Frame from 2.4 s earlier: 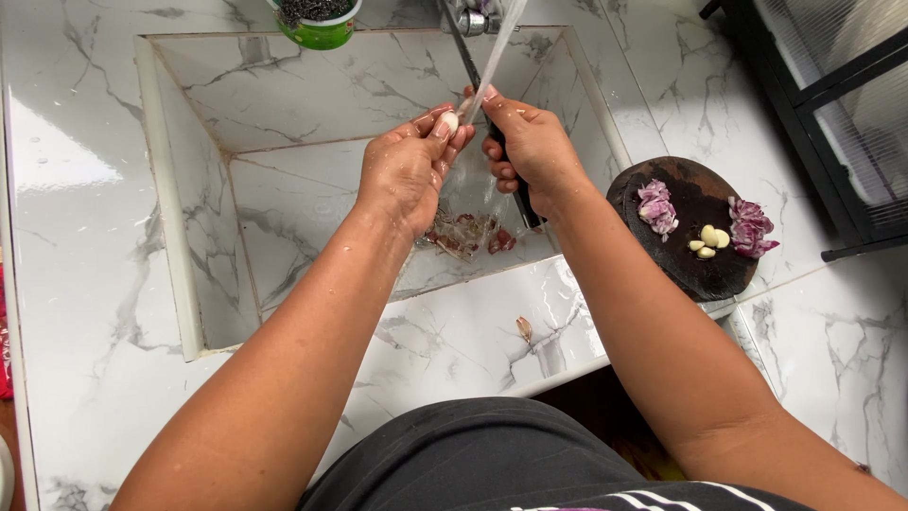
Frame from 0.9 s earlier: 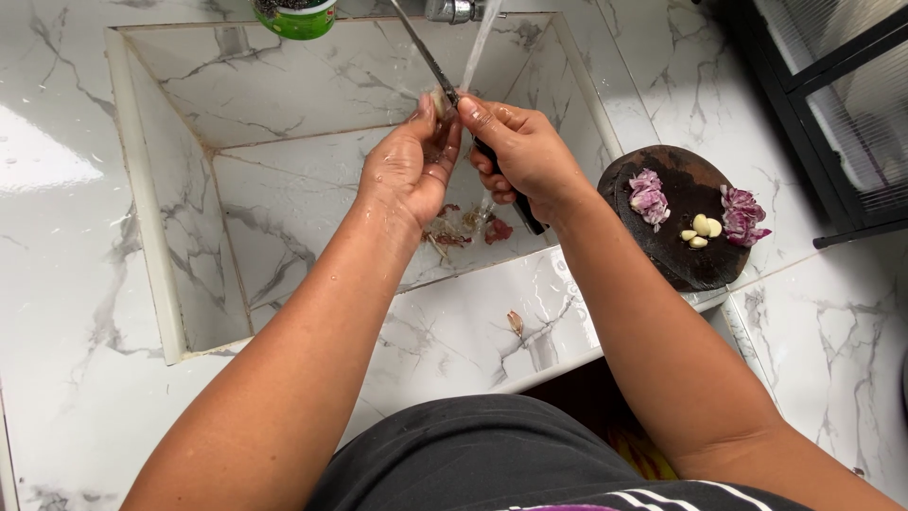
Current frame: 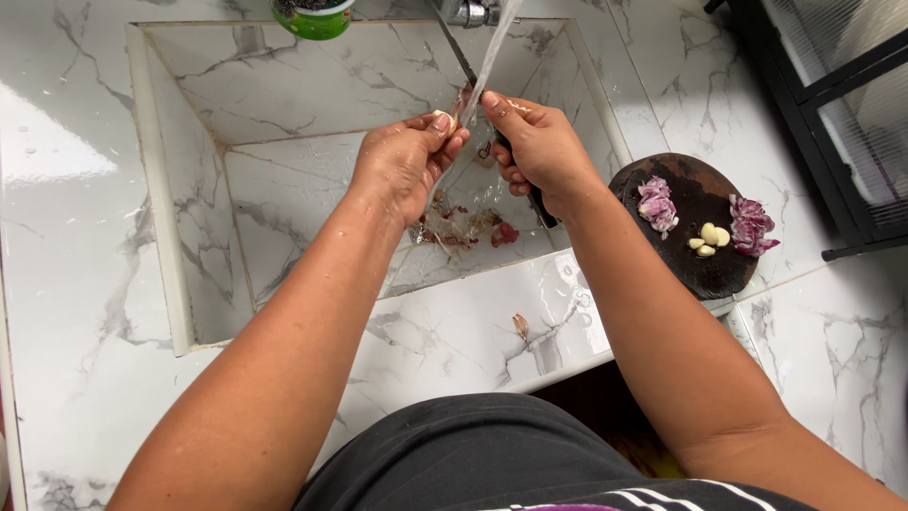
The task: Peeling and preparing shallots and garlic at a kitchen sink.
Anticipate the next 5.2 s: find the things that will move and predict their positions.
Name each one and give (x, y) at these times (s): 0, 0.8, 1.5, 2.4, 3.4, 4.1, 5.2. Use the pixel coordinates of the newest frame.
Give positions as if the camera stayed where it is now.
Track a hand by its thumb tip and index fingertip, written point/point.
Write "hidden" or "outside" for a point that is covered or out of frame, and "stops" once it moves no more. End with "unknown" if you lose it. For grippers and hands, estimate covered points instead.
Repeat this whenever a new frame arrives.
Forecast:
black-handled kitchen knife: (487, 108) (479, 137) (482, 132) (478, 133) (479, 125) (486, 119) (483, 131)
left hand: (448, 117)/(452, 119) (440, 122)/(450, 117) (448, 114)/(455, 114) (449, 117)/(455, 114) (462, 121)/(469, 103) (455, 124)/(454, 92) (456, 109)/(462, 109)
right hand: (487, 95)/(472, 107) (479, 136)/(470, 111) (488, 124)/(470, 106) (474, 130)/(463, 112) (479, 130)/(467, 104) (493, 101)/(483, 132) (480, 121)/(463, 108)

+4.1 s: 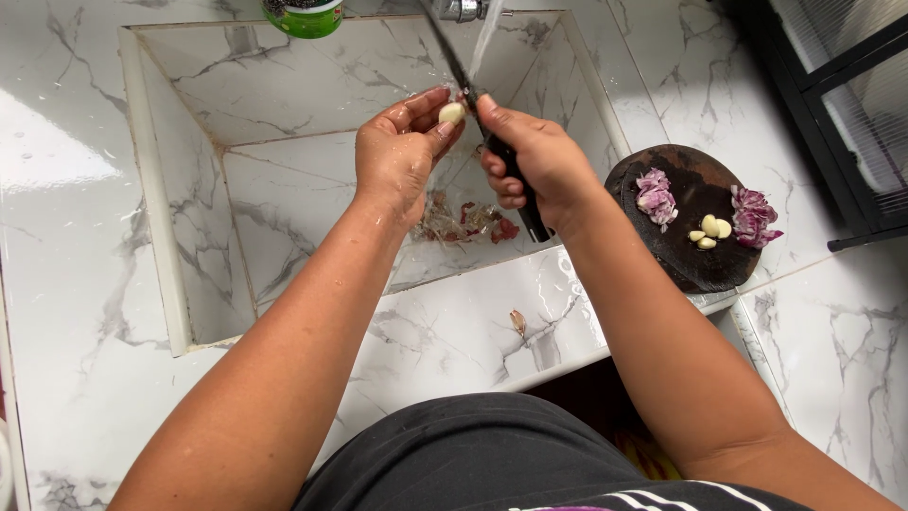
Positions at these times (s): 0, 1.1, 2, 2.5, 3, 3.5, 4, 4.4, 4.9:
black-handled kitchen knife: (480, 116) (477, 129) (477, 126) (472, 126) (472, 122) (495, 125) (480, 137) (497, 144) (667, 180)
garlic clove: (451, 114) (454, 111) (448, 112) (448, 111) (448, 107) (447, 111) (456, 119) (520, 149) (613, 191)
left hand: (449, 123)/(448, 91) (450, 107)/(457, 107) (444, 108)/(450, 107) (441, 101)/(443, 107) (440, 98)/(449, 106) (437, 113)/(447, 109) (450, 119)/(457, 114) (476, 140)/(474, 137) (609, 191)/(607, 177)
right hand: (486, 98)/(478, 130) (474, 119)/(457, 106) (480, 115)/(459, 108) (476, 114)/(452, 107) (476, 112)/(455, 105) (494, 107)/(478, 126) (476, 124)/(465, 105) (492, 130)/(480, 146) (635, 197)/(625, 208)

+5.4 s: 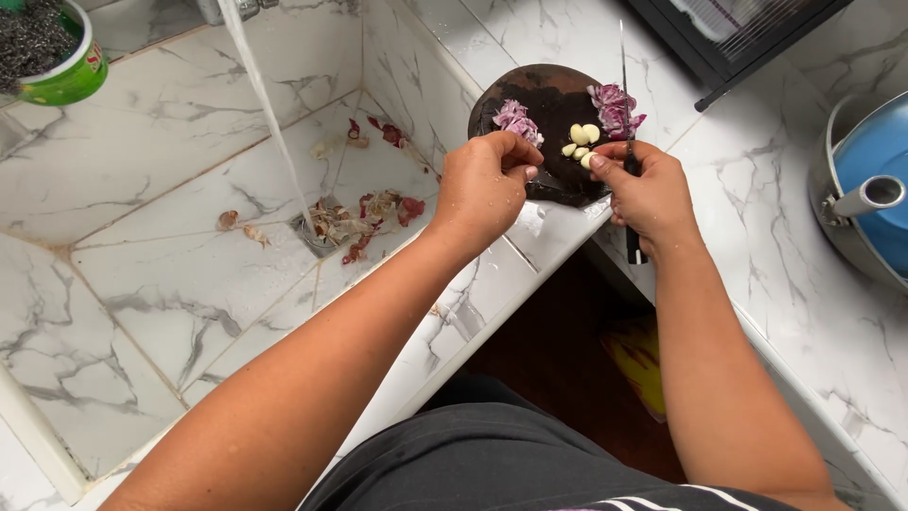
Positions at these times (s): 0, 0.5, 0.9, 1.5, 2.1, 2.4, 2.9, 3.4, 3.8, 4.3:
black-handled kitchen knife: (630, 149) (606, 122) (614, 104) (469, 116) (399, 120) (368, 120) (332, 122) (268, 120) (323, 114) (461, 112)
large peeled garlic clove: (577, 135) (580, 134) (565, 107) (436, 94) (374, 101) (347, 101) (296, 112) (225, 118) (257, 115) (412, 124)
left hand: (528, 170)/(535, 160) (524, 169)/(531, 165) (528, 140)/(531, 130) (429, 107)/(435, 101) (371, 109)/(385, 109) (345, 110)/(358, 109) (294, 124)/(312, 121) (226, 128)/(253, 119) (267, 108)/(283, 128) (305, 165)/(302, 115)
right hand: (592, 157)/(594, 156) (581, 136)/(594, 133) (568, 111)/(569, 109) (478, 128)/(449, 122) (393, 128)/(384, 94) (360, 132)/(361, 86) (328, 92)/(302, 100) (233, 102)/(246, 113) (265, 110)/(290, 130) (414, 130)/(433, 134)

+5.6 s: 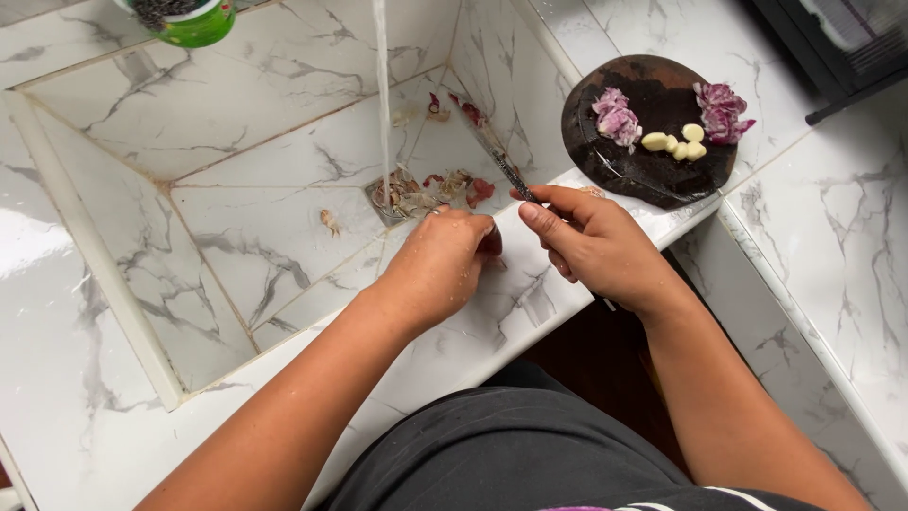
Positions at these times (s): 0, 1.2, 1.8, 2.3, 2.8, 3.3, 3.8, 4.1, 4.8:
black-handled kitchen knife: (528, 196) (349, 150) (365, 146) (373, 117) (383, 105) (382, 98) (377, 111) (374, 115) (380, 110)
small slender garlic clove: hidden (346, 147) (351, 151) (362, 122) (355, 109) (342, 93) (359, 105) (345, 99) (339, 108)
left hand: (480, 256)/(491, 255) (336, 155)/(342, 143) (353, 152)/(367, 151) (365, 121)/(367, 130) (355, 117)/(363, 113) (344, 96)/(352, 97) (357, 102)/(363, 102) (350, 101)/(354, 102) (341, 104)/(343, 104)
right hand: (528, 213)/(523, 196) (351, 161)/(344, 147) (379, 151)/(355, 133) (381, 103)/(346, 109) (387, 76)/(353, 89) (372, 68)/(379, 114) (370, 112)/(363, 98) (372, 89)/(367, 125) (370, 90)/(361, 106)

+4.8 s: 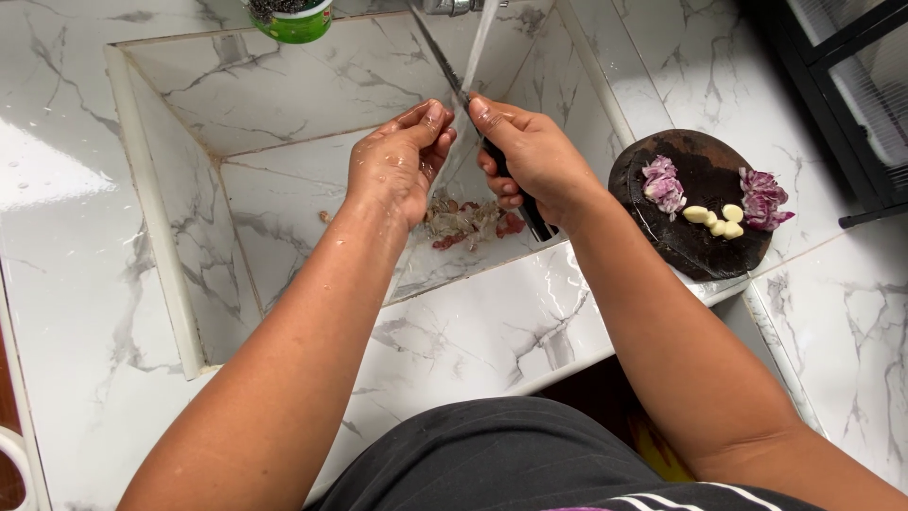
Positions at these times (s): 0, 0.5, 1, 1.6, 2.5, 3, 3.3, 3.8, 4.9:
right hand: (477, 100)/(457, 112) (467, 116)/(446, 92) (479, 108)/(464, 93) (476, 112)/(457, 104) (480, 109)/(460, 101) (467, 121)/(449, 98) (463, 119)/(446, 102) (475, 100)/(452, 115) (471, 109)/(450, 102)

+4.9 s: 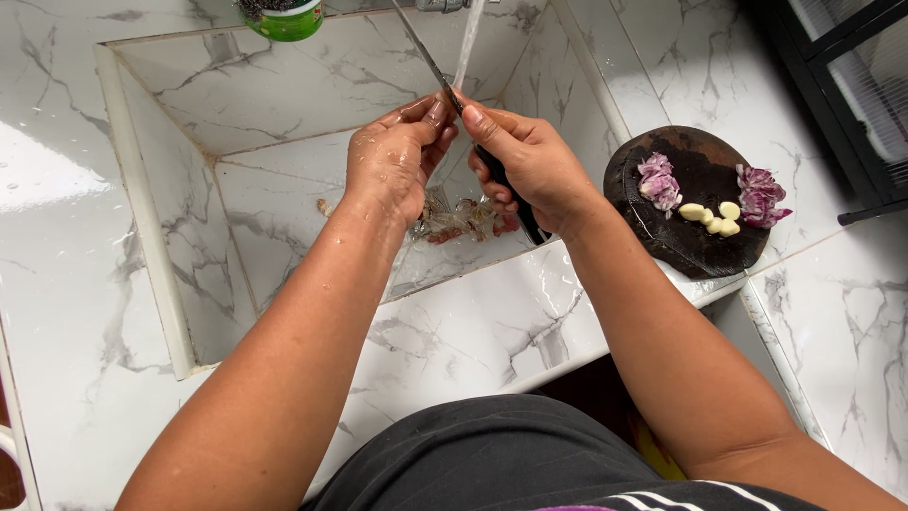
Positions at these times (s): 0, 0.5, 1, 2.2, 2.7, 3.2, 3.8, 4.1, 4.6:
right hand: (469, 111)/(448, 104) (466, 118)/(445, 106) (476, 109)/(452, 100) (479, 112)/(456, 106) (487, 110)/(460, 95) (490, 103)/(461, 96) (476, 124)/(458, 106) (476, 114)/(453, 110) (474, 101)/(449, 122)

